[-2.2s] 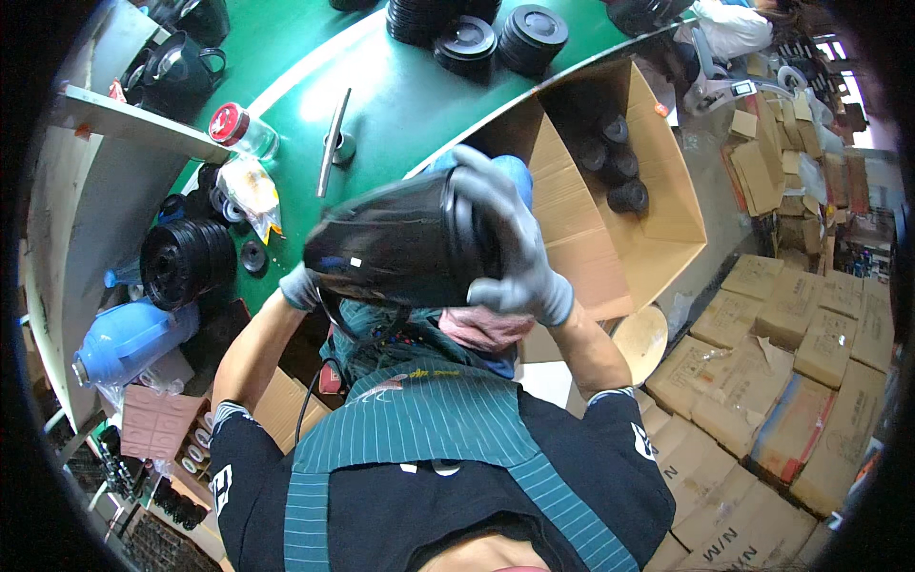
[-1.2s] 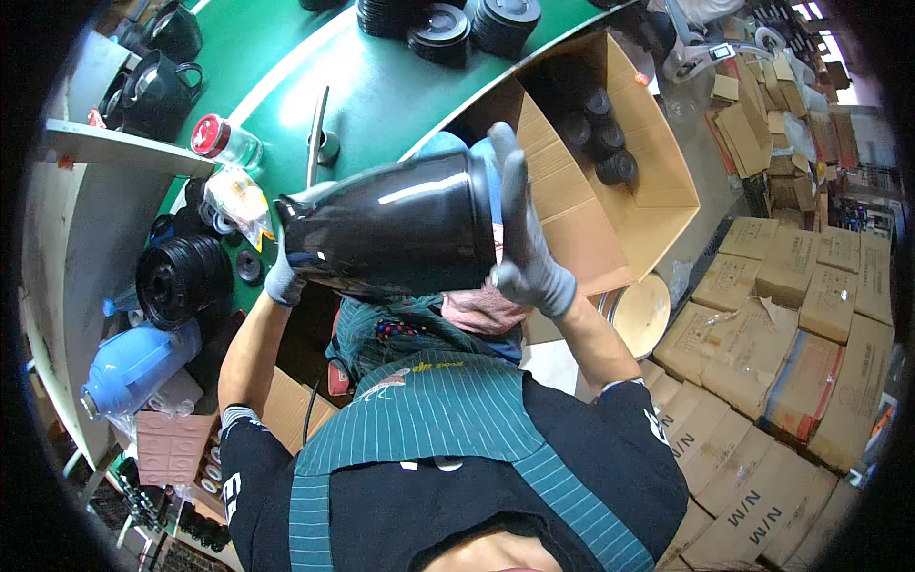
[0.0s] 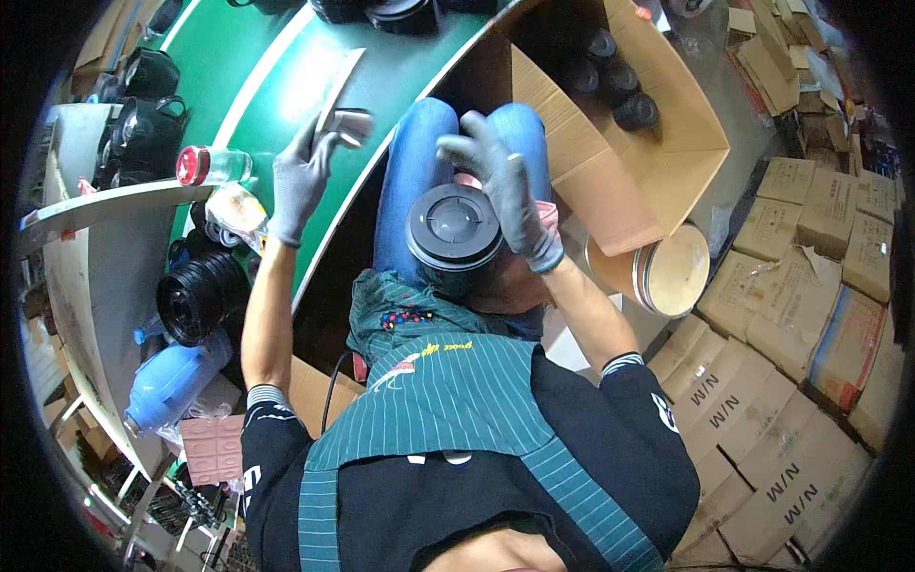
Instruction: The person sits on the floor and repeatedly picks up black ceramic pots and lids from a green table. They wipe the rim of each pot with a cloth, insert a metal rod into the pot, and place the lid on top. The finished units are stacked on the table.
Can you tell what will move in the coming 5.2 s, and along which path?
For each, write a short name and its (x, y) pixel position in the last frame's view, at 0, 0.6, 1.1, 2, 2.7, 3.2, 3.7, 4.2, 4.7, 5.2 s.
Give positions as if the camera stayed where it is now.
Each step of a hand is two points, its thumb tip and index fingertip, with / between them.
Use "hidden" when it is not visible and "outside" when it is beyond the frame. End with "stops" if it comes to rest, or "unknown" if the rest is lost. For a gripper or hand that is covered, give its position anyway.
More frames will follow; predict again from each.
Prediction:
black thermos jug: (452, 265) (452, 265) (452, 265) (452, 265) (452, 265) (438, 285) (322, 96) (229, 1) (242, 1) (242, 1)
black thermos jug: (150, 74) (150, 74) (150, 74) (150, 74) (150, 74) (150, 74) (150, 74) (150, 74) (161, 54) (192, 59)
round black base cap: (456, 226) (437, 249) (451, 258) (452, 253) (459, 243) (459, 238) (386, 41) hidden hidden hidden
metal T-handle socket wrench: (337, 112) (449, 211) (448, 235) (476, 239) (361, 113) (301, 143) stops
left hand: (338, 139)/(331, 116) (563, 315)/(552, 221) (386, 192)/(401, 159) (549, 174)/(552, 181) (338, 126)/(362, 144) (309, 176)/(291, 171) (311, 162)/(266, 140) outside (156, 62)/(155, 47) (169, 102)/(174, 72)
right hand: (518, 159)/(471, 119) (411, 157)/(376, 152) (527, 190)/(491, 180) (449, 371)/(459, 356) (521, 248)/(534, 178) (468, 304)/(485, 223) (477, 92)/(426, 110) (498, 117)/(439, 128) (491, 117)/(436, 130) (304, 119)/(273, 48)

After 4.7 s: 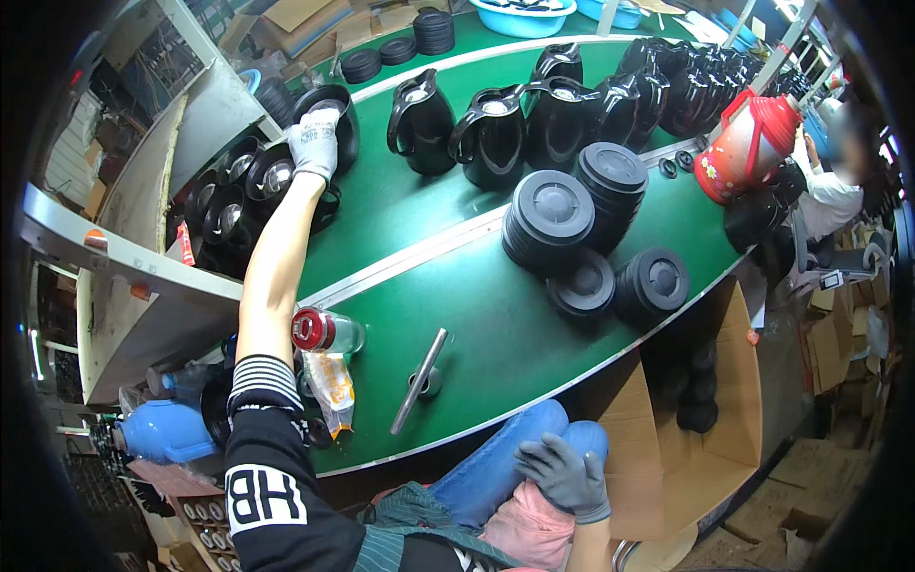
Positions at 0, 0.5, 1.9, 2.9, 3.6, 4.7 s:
black thermos jug: (327, 126) (343, 381) (435, 428) (450, 508) (455, 525) (494, 553)
round black base cap: (661, 279) (661, 279) (652, 277) (531, 539) (535, 544) (510, 532)
metal T-handle socket wrench: (420, 380) (420, 380) (420, 380) (420, 380) (420, 380) (414, 348)
left hand: (318, 131)/(326, 113) (326, 330)/(348, 316) (418, 456)/(429, 427) (411, 482)/(430, 456) (413, 518)/(435, 505) (427, 361)/(403, 330)
right hand: (590, 452)/(541, 436) (465, 463)/(481, 408) (623, 292)/(671, 251) outside/(527, 506) (550, 502)/(508, 486) (532, 521)/(535, 475)

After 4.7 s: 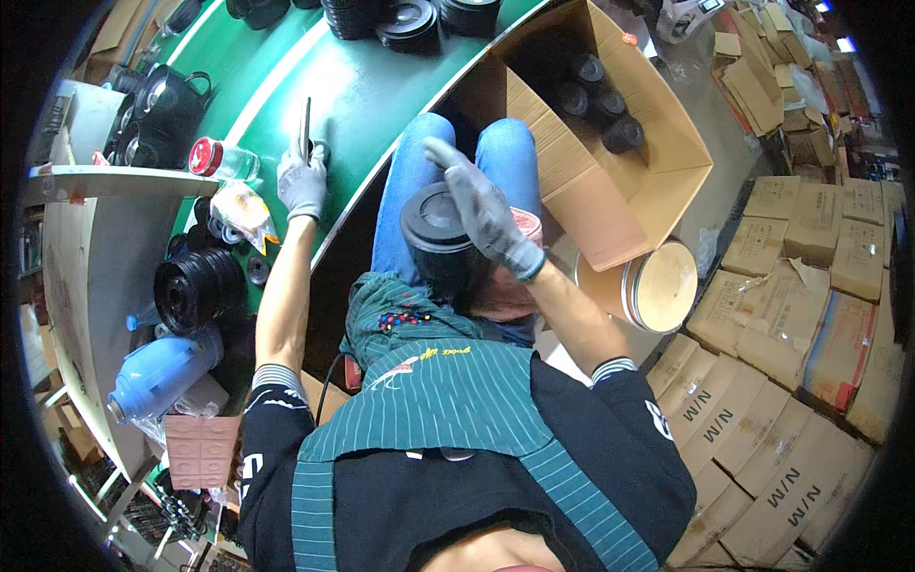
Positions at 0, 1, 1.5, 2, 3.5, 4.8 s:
black thermos jug: (446, 262) (448, 285) (448, 285) (448, 285) (464, 186) (283, 6)
black thermos jug: (169, 100) (169, 100) (169, 100) (169, 100) (169, 100) (178, 82)
round black base cap: (440, 216) (475, 236) (449, 245) (447, 249) (520, 142) hidden
metal T-handle socket wrench: (307, 143) (380, 182) (449, 220) (465, 222) (322, 155) (322, 155)
left hand: (322, 148)/(294, 138) (512, 253)/(478, 159) (448, 144)/(470, 153) (537, 166)/(536, 189) (366, 249)/(337, 212) (185, 97)/(181, 83)
right hand: (443, 175)/(432, 148) (435, 156)/(411, 152) (526, 295)/(499, 291) (464, 355)/(459, 340) (516, 186)/(533, 140) (471, 135)/(426, 149)

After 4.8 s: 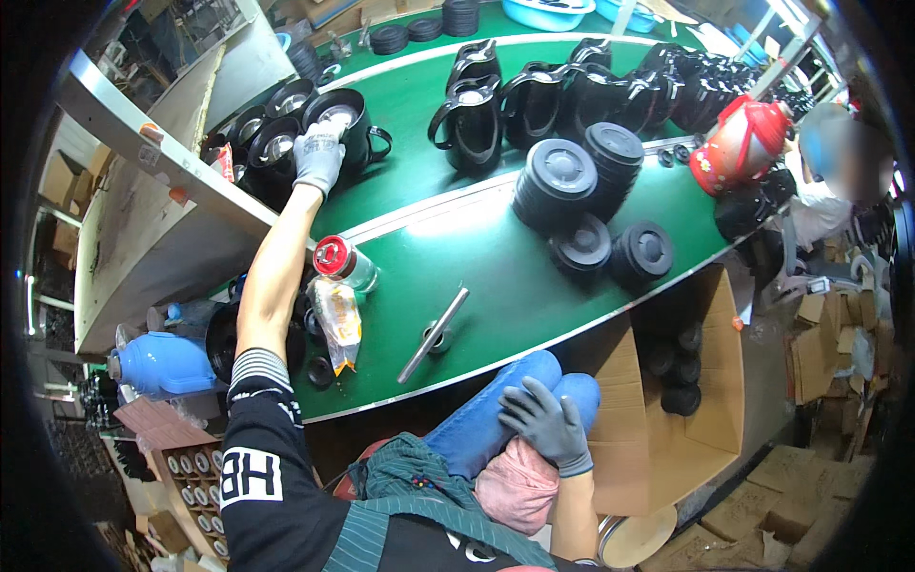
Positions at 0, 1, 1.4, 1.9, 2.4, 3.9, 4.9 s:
black thermos jug: (340, 132) (469, 469) (425, 402) (453, 393) (470, 474) (447, 511) (522, 524)
round black base cap: (649, 249) (649, 249) (649, 249) (639, 273) (520, 467) (531, 507) (592, 474)
left hand: (338, 146)/(342, 127) (418, 424)/(430, 391) (422, 410)/(422, 373) (433, 405)/(440, 370) (426, 405)/(466, 406) (406, 410)/(432, 395) (471, 437)/(477, 415)
right hand: (568, 395)/(524, 379) (486, 520)/(513, 510) (586, 346)/(605, 302) (582, 304)/(630, 252) (482, 505)/(527, 445) (524, 531)/(564, 454) (608, 501)/(604, 436)

